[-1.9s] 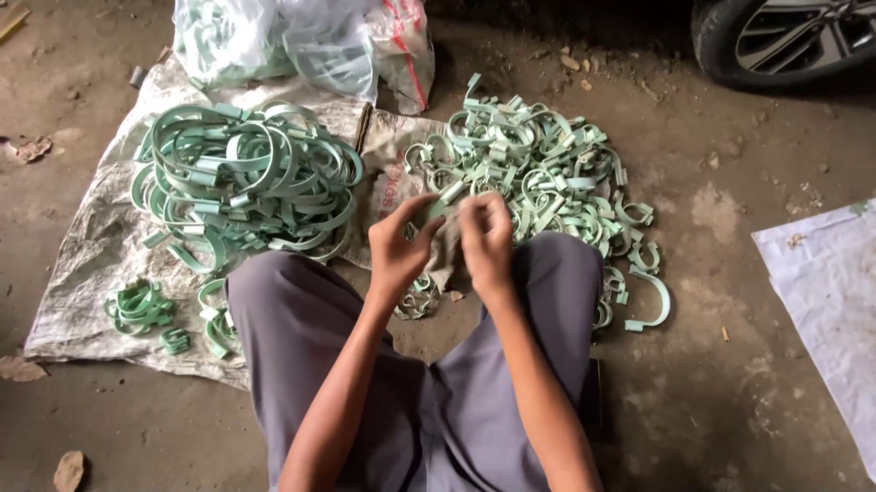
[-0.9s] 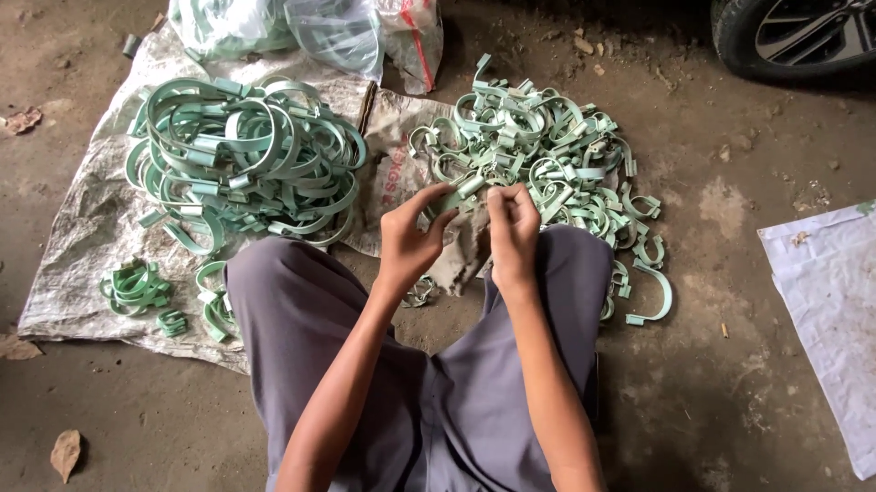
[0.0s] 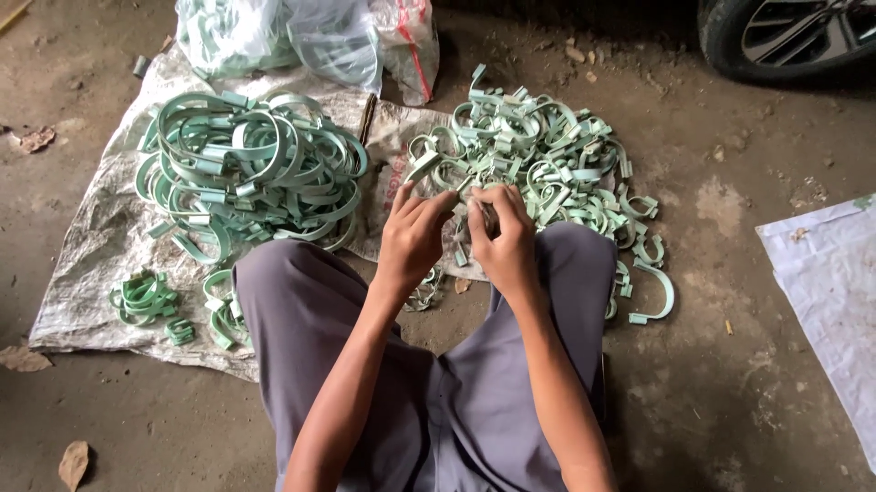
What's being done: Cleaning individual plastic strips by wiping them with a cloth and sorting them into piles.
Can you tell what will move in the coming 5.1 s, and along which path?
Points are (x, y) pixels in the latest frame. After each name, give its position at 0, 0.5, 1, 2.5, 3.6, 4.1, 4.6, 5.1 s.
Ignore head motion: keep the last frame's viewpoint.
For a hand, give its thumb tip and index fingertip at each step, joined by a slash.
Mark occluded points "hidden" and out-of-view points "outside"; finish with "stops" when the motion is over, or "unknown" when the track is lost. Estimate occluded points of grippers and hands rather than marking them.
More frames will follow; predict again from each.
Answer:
curved pale green plastic strip: (426, 168) (408, 195) (392, 202) (410, 188) (412, 158) (429, 154) (438, 141) (438, 149)
gray-brown wiping cloth: (465, 239) (469, 265) (466, 260) (456, 255) (453, 236) (458, 216) (467, 211) (463, 207)
left hand: (451, 208)/(455, 196) (436, 233)/(457, 227) (423, 238)/(445, 234) (451, 217)/(453, 212) (446, 183)/(444, 170) (438, 160)/(410, 133) (446, 156)/(428, 127) (446, 154)/(437, 140)
right hand: (476, 202)/(476, 200) (487, 221)/(474, 225) (480, 223)/(461, 228) (475, 203)/(472, 209) (459, 172)/(457, 176) (476, 130)/(475, 126) (482, 133)/(484, 133) (460, 145)/(466, 129)

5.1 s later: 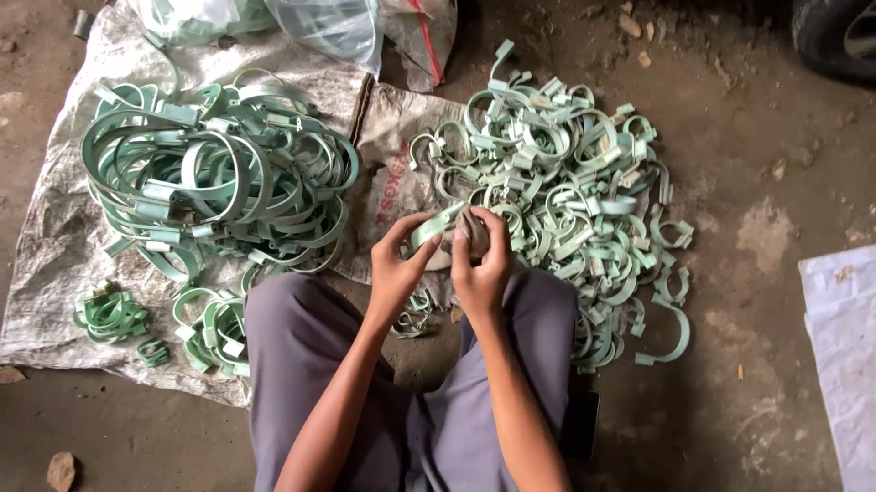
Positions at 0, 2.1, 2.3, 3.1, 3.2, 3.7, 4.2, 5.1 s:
curved pale green plastic strip: (431, 228) (412, 305) (417, 323) (369, 314) (362, 315) (358, 266) (379, 275) (372, 246)
gray-brown wiping cloth: (465, 239) (455, 267) (455, 267) (455, 267) (455, 267) (455, 267) (462, 264) (450, 240)
left hand: (441, 237)/(431, 214) (425, 314)/(415, 287) (432, 335)/(420, 305) (381, 325)/(370, 293) (375, 324)/(364, 293) (357, 283)/(358, 256) (378, 289)/(382, 260) (374, 254)/(378, 232)

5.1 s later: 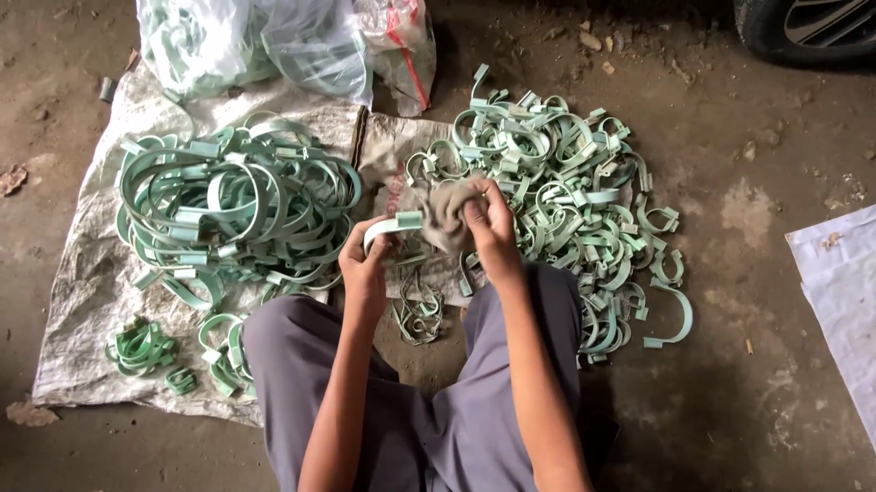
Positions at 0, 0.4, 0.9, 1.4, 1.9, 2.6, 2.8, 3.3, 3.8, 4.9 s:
curved pale green plastic strip: (382, 228) (393, 232) (405, 287) (388, 333) (390, 373) (405, 360) (413, 340) (418, 305) (404, 301) (412, 273)
gray-brown wiping cloth: (449, 212) (443, 224) (447, 300) (427, 359) (421, 431) (438, 395) (442, 384) (445, 334) (438, 318) (438, 280)
left hand: (384, 233)/(386, 218) (413, 230)/(400, 212) (423, 283)/(409, 270) (408, 324)/(399, 325) (405, 367)/(397, 369) (417, 363)/(410, 362) (416, 342)/(413, 340) (424, 315)/(427, 303) (414, 307)/(412, 295) (416, 284)/(418, 266)
right hand: (465, 202)/(459, 191) (444, 204)/(440, 193) (431, 278)/(427, 268) (418, 339)/(406, 336) (414, 393)/(394, 401) (440, 372)/(434, 374) (446, 353)/(438, 353) (441, 319)/(438, 313) (432, 305)/(427, 299) (428, 276)/(432, 258)

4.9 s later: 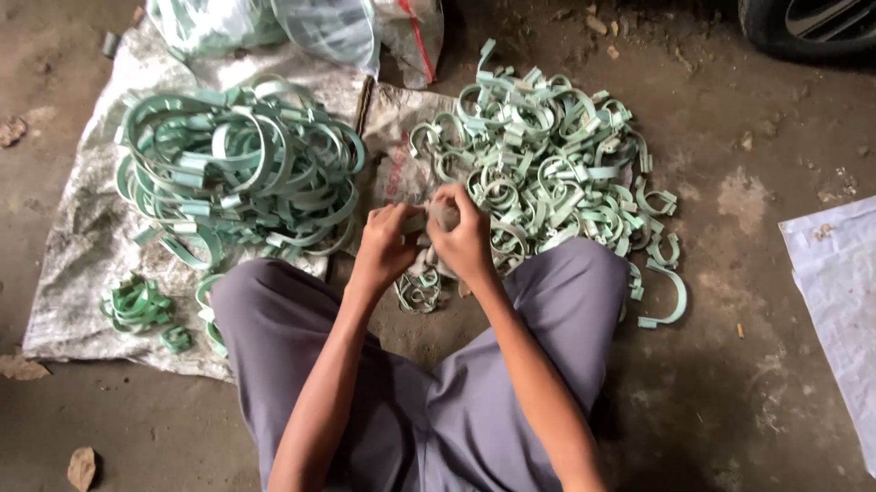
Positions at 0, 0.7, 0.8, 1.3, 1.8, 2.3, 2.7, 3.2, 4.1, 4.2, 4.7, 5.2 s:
curved pale green plastic strip: (413, 221) (419, 217) (423, 216) (429, 223) (430, 221) (434, 211) (435, 208) (428, 206) (422, 209) (419, 212) (426, 215) (444, 217)
gray-brown wiping cloth: (441, 223) (444, 220) (443, 225) (452, 225) (457, 224) (489, 231) (486, 227) (478, 223) (462, 219) (460, 225) (477, 240) (492, 242)
left hand: (417, 234)/(421, 214) (419, 230)/(428, 210) (421, 232)/(429, 212) (429, 233)/(435, 216) (431, 233)/(436, 213) (443, 224)/(442, 204) (443, 217)/(442, 199) (439, 213)/(434, 196) (431, 216)/(424, 198) (430, 217)/(423, 200) (433, 224)/(427, 205) (451, 227)/(446, 210)
right hand: (431, 220)/(435, 201) (437, 221)/(436, 208) (439, 218)/(436, 208) (446, 220)/(440, 207) (449, 223)/(447, 205) (494, 194)/(504, 177) (491, 191)/(502, 177) (469, 196)/(473, 181) (451, 197)/(452, 195) (448, 204)/(448, 200) (470, 210)/(468, 205) (477, 209)/(474, 204)

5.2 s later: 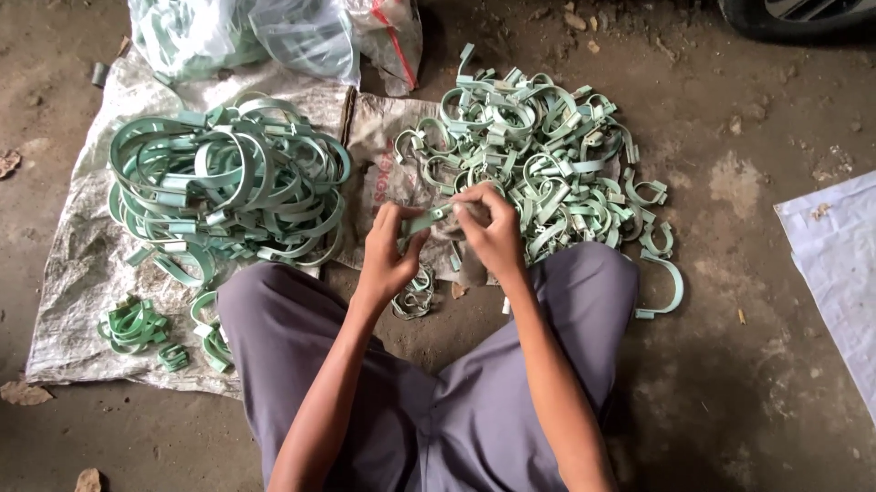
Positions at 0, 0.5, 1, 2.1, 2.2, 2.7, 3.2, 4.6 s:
curved pale green plastic strip: (422, 221) (430, 222) (426, 222) (425, 210) (427, 199) (429, 191) (418, 198) (424, 196)
gray-brown wiping cloth: (472, 243) (475, 245) (471, 246) (435, 272) (430, 270) (440, 233) (441, 264) (420, 252)
left hand: (429, 231)/(423, 214) (438, 230)/(431, 216) (433, 236)/(428, 219) (403, 215)/(409, 187) (399, 211)/(416, 192) (420, 222)/(415, 199) (412, 220)/(405, 198) (399, 211)/(415, 205)
right hand: (455, 212)/(452, 207) (458, 214)/(456, 209) (462, 212)/(461, 203) (441, 218)/(430, 211) (443, 220)/(435, 208) (417, 233)/(414, 212) (446, 208)/(441, 198) (406, 240)/(410, 236)

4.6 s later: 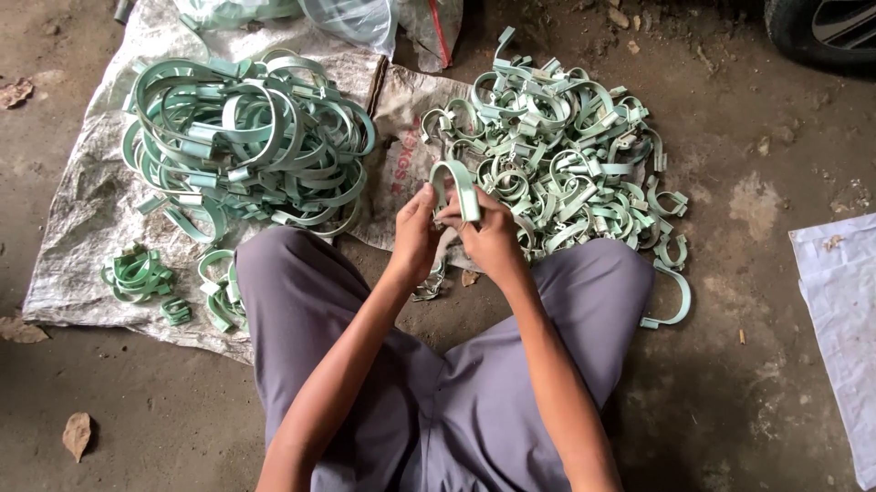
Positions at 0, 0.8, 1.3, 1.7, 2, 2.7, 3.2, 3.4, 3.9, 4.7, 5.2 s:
curved pale green plastic strip: (458, 176) (461, 168) (464, 169) (469, 166) (459, 161) (451, 142) (466, 156) (469, 159) (470, 161) (473, 165) (477, 185)
gray-brown wiping cloth: (450, 232) (451, 234) (460, 235) (461, 236) (457, 232) (458, 230) (452, 235) (455, 233) (460, 231) (479, 231) (481, 230)
left hand: (429, 189)/(445, 184) (464, 208)/(449, 168) (465, 207)/(455, 204) (465, 205)/(461, 194) (457, 202)/(454, 190) (446, 194)/(438, 176) (457, 204)/(451, 188) (460, 204)/(453, 188) (457, 209)/(452, 192) (463, 204)/(460, 203) (472, 216)/(465, 210)
right hand: (438, 218)/(442, 215) (461, 191)/(458, 186) (461, 190)/(459, 185) (464, 191)/(461, 186) (461, 195)/(454, 187) (473, 197)/(469, 182) (465, 196)/(451, 192) (468, 194)/(455, 191) (474, 196)/(454, 192) (485, 189)/(472, 178) (494, 184)/(485, 169)

